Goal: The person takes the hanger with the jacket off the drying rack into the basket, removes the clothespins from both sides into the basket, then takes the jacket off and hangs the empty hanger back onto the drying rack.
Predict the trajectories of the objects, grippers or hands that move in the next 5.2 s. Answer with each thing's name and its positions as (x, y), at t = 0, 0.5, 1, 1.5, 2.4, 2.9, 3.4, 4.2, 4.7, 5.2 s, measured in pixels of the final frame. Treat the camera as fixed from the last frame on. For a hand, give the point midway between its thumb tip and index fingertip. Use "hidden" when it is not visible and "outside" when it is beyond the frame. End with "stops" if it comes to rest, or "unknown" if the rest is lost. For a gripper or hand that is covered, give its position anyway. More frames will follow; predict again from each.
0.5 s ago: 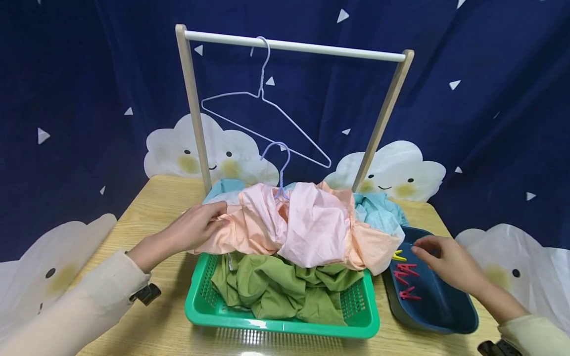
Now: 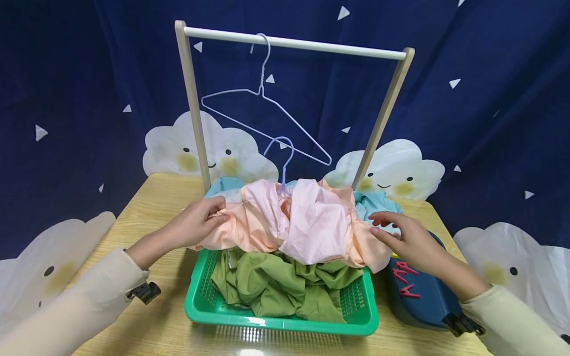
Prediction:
pink, peach and turquoise jacket: (303, 220) (299, 221) (299, 219) (299, 216) (298, 212) (304, 208) (302, 212) (305, 206) (303, 207) (308, 222)
blue wire hanger: (285, 206) (287, 205) (291, 202) (291, 200) (289, 195) (279, 188) (282, 191) (270, 181) (271, 179) (285, 197)
left hand: (226, 218) (227, 215) (230, 212) (234, 207) (239, 206) (233, 196) (239, 200) (226, 192) (229, 191) (237, 200)
right hand: (372, 224) (352, 231) (346, 227) (346, 224) (355, 209) (397, 187) (357, 193) (396, 188) (361, 219) (315, 290)

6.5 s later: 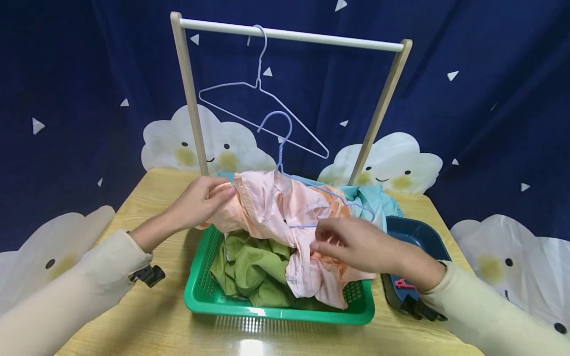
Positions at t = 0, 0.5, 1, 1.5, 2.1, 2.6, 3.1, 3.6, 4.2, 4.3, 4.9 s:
pink, peach and turquoise jacket: (301, 220) (301, 224) (301, 224) (303, 222) (304, 222) (305, 224) (305, 230) (305, 237) stops
blue wire hanger: (284, 196) (287, 201) (288, 201) (308, 196) (327, 188) (346, 177) (346, 174) (340, 178) (345, 184) stops
left hand: (235, 196) (240, 195) (248, 186) (230, 184) (212, 188) (228, 196) (281, 225) (282, 272) (278, 283) stops
right hand: (316, 246) (332, 210) (336, 211) (356, 204) (377, 196) (393, 189) (389, 187) (385, 189) stops

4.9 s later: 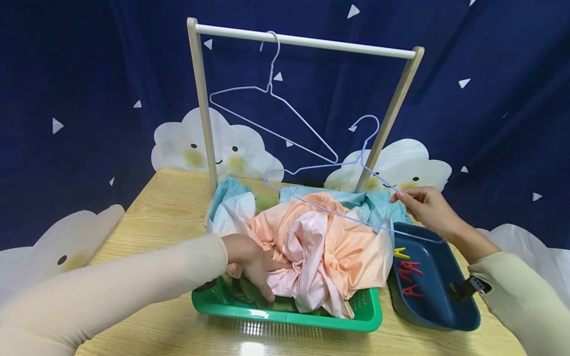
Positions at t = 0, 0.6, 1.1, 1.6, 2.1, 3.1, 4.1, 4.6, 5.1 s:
blue wire hanger: (356, 190) (364, 164) (363, 139) (354, 117) (344, 127) stops
left hand: (287, 284) (284, 265) unknown
right hand: (396, 198) (403, 176) (403, 151) (394, 129) (380, 137) (421, 165) (382, 214) (384, 203) (383, 192)

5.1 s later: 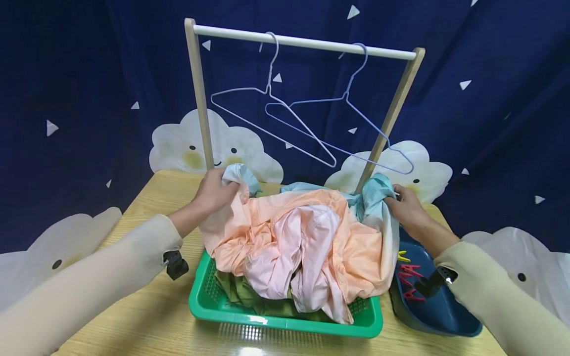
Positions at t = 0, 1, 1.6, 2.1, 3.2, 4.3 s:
pink, peach and turquoise jacket: (303, 245) (301, 247) (298, 253) (297, 252) (296, 248) (294, 267)
left hand: (241, 179) (268, 275) (274, 244) (273, 198) (273, 198) (269, 246)
right hand: (383, 194) (293, 282) (317, 247) (350, 188) (339, 187) (312, 224)

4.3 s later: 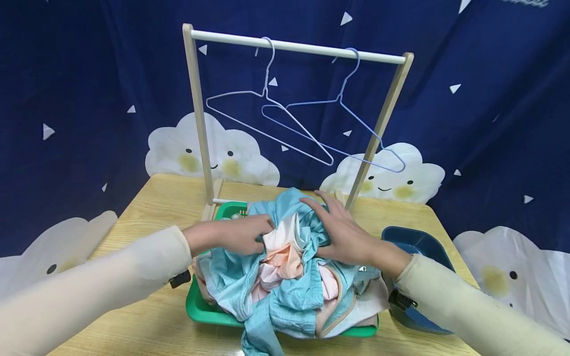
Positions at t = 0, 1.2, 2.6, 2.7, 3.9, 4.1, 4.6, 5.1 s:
left hand: (267, 247) (270, 249) (294, 337) (290, 344) (271, 231) (268, 233) (282, 241) (282, 259)
right hand: (309, 225) (310, 233) (315, 222) (316, 222) (344, 272) (338, 259) (302, 246) (303, 254)

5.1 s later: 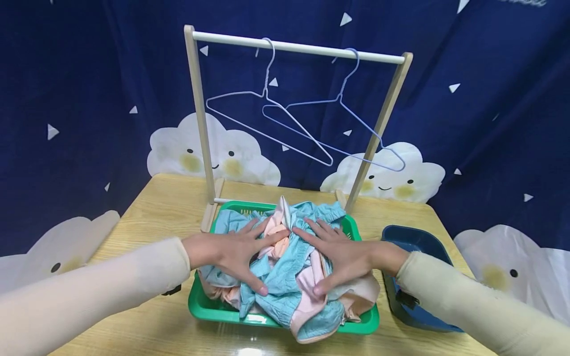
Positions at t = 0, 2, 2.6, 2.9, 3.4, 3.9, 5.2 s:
left hand: (283, 258) (273, 271) (275, 278) (275, 279) (273, 271) (281, 257) (262, 269)

